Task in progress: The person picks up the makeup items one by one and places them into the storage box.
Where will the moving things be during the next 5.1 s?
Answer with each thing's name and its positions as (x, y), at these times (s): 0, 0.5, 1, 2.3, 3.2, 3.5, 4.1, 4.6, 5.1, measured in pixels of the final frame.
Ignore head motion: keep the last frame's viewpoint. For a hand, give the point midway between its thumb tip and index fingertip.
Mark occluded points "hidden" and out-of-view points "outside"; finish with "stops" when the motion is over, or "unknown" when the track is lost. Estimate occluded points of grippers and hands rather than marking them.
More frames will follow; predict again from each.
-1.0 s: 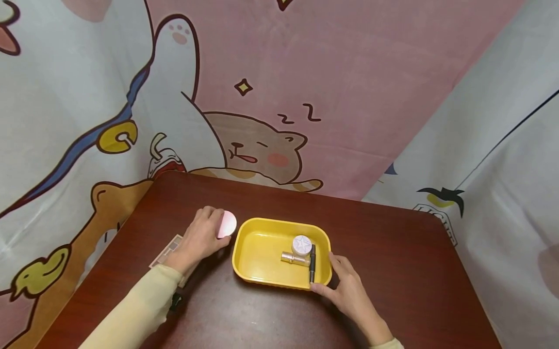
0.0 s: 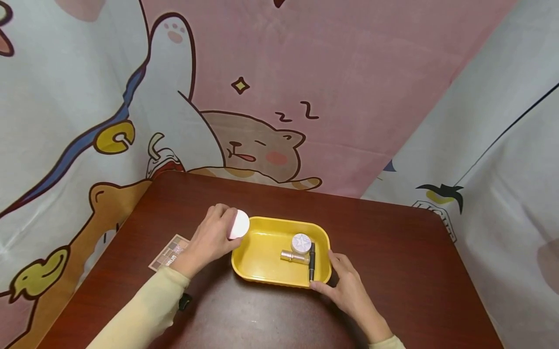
round pink compact: (238, 224) (245, 226) (253, 230) (264, 240) (269, 245) (269, 245) (272, 246) stops
left hand: (245, 227) (253, 230) (260, 235) (269, 246) (274, 249) (275, 249) (278, 250) stops

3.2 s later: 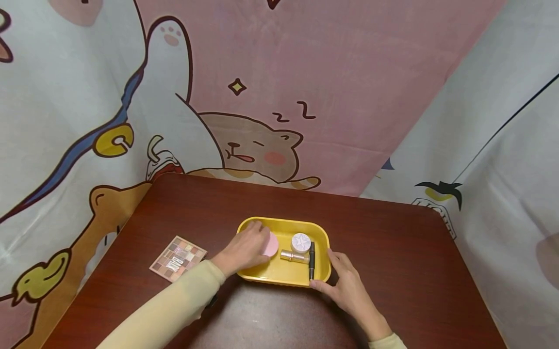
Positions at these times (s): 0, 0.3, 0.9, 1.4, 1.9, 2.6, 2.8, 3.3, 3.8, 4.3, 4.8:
left hand: (274, 248) (274, 249) (277, 250) (280, 252) (280, 253) (274, 243) (270, 242) (255, 241) (238, 241) (224, 245) (212, 252)

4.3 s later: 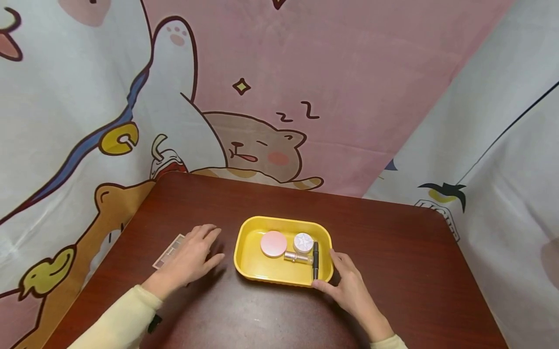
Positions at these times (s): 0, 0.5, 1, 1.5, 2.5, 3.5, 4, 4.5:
square eyeshadow palette: (176, 255) (176, 255) (176, 255) (176, 255) (187, 258) (191, 260) (199, 260) (207, 256)
left hand: (227, 243) (215, 251) (209, 257) (205, 267) (194, 267) (198, 264) (205, 264) (212, 259)

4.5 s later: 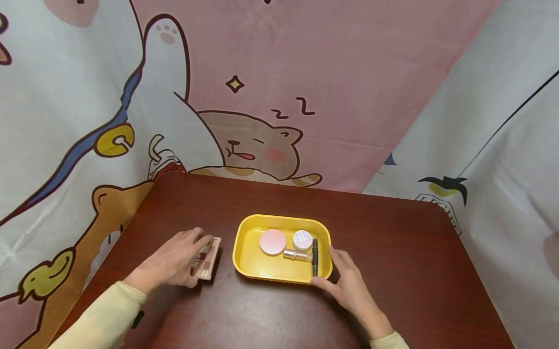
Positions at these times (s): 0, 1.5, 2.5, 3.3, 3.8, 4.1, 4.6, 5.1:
square eyeshadow palette: (202, 257) (218, 247) (246, 243) (266, 243) (270, 245) (269, 246) (267, 248) (267, 252)
left hand: (210, 259) (228, 247) (257, 242) (278, 243) (281, 246) (282, 247) (281, 250) (280, 255)

